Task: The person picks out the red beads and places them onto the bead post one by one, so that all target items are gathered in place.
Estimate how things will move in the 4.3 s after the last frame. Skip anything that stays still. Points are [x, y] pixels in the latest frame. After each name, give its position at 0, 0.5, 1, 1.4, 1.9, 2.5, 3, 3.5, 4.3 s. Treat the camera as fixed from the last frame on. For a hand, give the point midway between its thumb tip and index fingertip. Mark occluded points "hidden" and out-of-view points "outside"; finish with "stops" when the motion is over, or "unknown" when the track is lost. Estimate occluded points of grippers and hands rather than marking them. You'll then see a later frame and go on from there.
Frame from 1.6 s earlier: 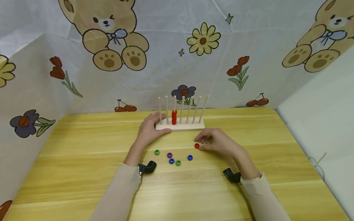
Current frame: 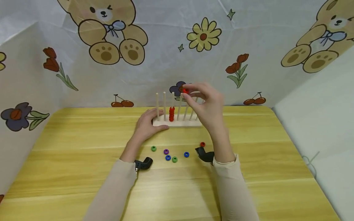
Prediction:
red bead: [185, 91] [172, 91] [172, 101] [172, 106] stops
red bead: [202, 144] [202, 144] [202, 144] [202, 144] [202, 144] [201, 145] [196, 121] [175, 90] [173, 92]
right hand: [186, 91] [172, 91] [173, 94] [189, 105] [203, 141] [202, 147] [196, 122] [175, 90] [173, 92]

